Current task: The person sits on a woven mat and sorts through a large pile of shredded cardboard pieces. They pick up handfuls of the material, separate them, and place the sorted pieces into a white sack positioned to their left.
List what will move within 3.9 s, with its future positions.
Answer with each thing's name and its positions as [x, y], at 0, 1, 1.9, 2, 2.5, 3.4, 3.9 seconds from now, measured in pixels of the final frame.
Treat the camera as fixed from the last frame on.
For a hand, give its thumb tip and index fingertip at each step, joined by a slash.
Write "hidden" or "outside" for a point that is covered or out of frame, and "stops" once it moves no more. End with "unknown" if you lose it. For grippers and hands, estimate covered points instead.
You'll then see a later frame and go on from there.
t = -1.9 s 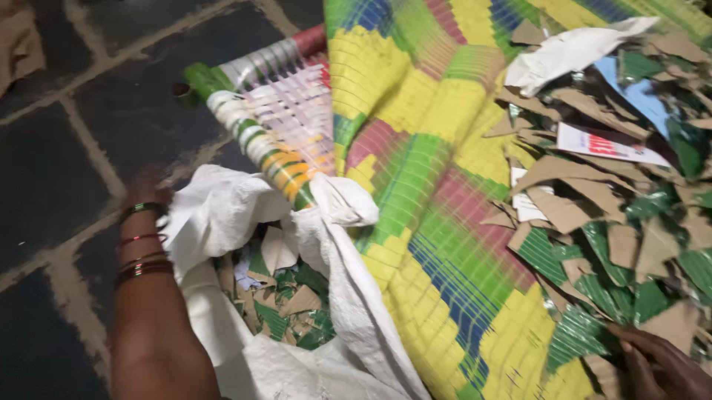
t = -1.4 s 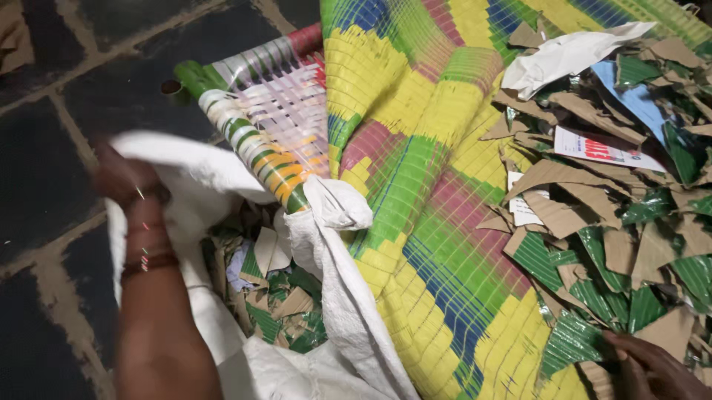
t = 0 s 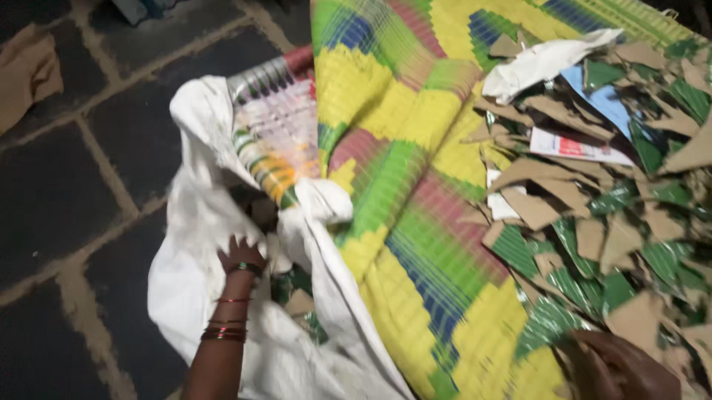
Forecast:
white woven sack: [250, 272] [249, 300] [270, 306] stops
left hand: [267, 254]/[259, 236] [271, 343]/[261, 327] outside/[580, 337] outside/[581, 343] outside/[637, 383] outside/[599, 381] outside
right hand: [582, 342]/[575, 323] outside outside outside outside outside outside

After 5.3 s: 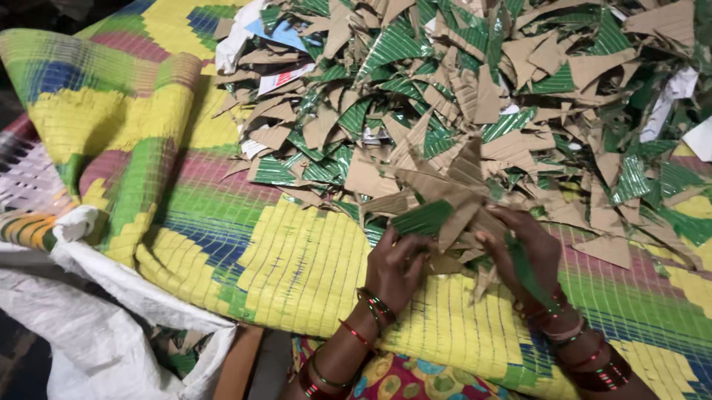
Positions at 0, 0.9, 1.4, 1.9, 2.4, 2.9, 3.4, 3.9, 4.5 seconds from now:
handful of brown and green cardboard scraps: [456, 206] [374, 99] [73, 178] [130, 305] [183, 351] stops
handful of brown and green cardboard scraps: hidden hidden hidden hidden [414, 198] [414, 198] [414, 198] [422, 200] [444, 215]
left hand: [423, 257]/[429, 241] [321, 189]/[325, 168] outside [104, 331]/[99, 317] [92, 327]/[90, 313] [303, 211]/[306, 184] [372, 151]/[346, 124] [408, 209]/[396, 155] [412, 192]/[405, 147]
right hand: [481, 235]/[494, 207] [413, 140]/[414, 114] [98, 226]/[60, 199] [98, 367]/[49, 333] [249, 268]/[229, 251] [442, 187]/[436, 167] [470, 193]/[496, 150] [428, 216]/[441, 179] [504, 165]/[528, 135]

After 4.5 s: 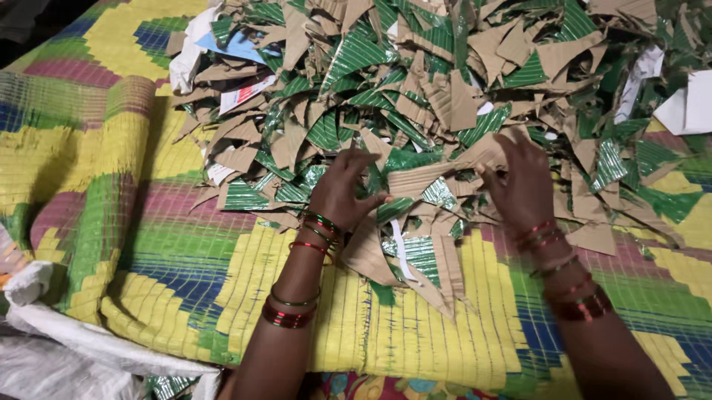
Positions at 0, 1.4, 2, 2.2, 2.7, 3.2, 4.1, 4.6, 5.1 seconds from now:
handful of brown and green cardboard scraps: [421, 228] [412, 246] [412, 249] [412, 237] [414, 225] [386, 191] outside outside outside
triangular brown cardboard piece: hidden hidden hidden hidden hidden hidden [15, 377] [15, 377] outside
left hand: [388, 201]/[375, 156] [381, 263]/[370, 204] [388, 261]/[385, 207] [395, 243]/[390, 191] [396, 225]/[395, 171] [365, 194]/[356, 142] outside [66, 383]/[42, 367] [93, 332]/[58, 323]
right hand: [478, 166]/[498, 134] [442, 279]/[437, 200] [409, 264]/[422, 207] [407, 252]/[424, 204] [415, 232]/[434, 212] [391, 205]/[399, 195] outside [92, 361]/[48, 351] [191, 311]/[162, 281]

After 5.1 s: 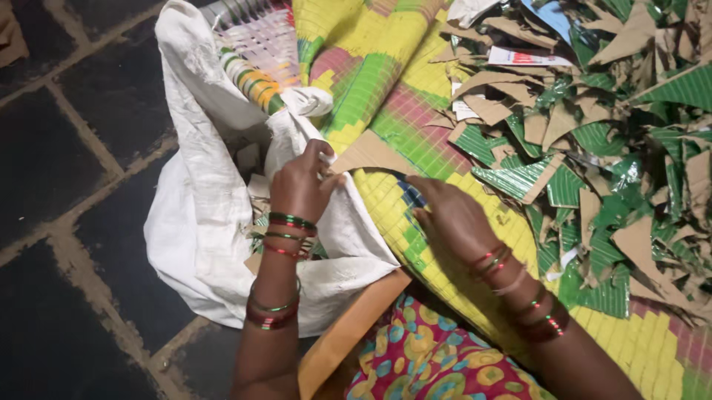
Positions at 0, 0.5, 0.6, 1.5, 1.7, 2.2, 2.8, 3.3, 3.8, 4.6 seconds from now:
bunch of cardboard offcuts: hidden hidden hidden [632, 240] [632, 240] [640, 262] [665, 227] [679, 231] [677, 223] [633, 298]
left hand: [341, 178]/[329, 154] [167, 182]/[163, 171] [200, 182]/[196, 170] [464, 198]/[472, 150] [518, 198]/[533, 159] [607, 241]/[614, 189] [597, 250]/[604, 230] [600, 200]/[617, 178] [587, 211]/[595, 169] [586, 227]/[592, 175]
right hand: [416, 214]/[413, 177] [418, 216]/[412, 191] [418, 217]/[412, 192] [604, 232]/[610, 200] [652, 261]/[676, 230] [694, 263]/outside [605, 267]/[645, 232] outside [663, 137]/[709, 110] [652, 208]/[669, 193]

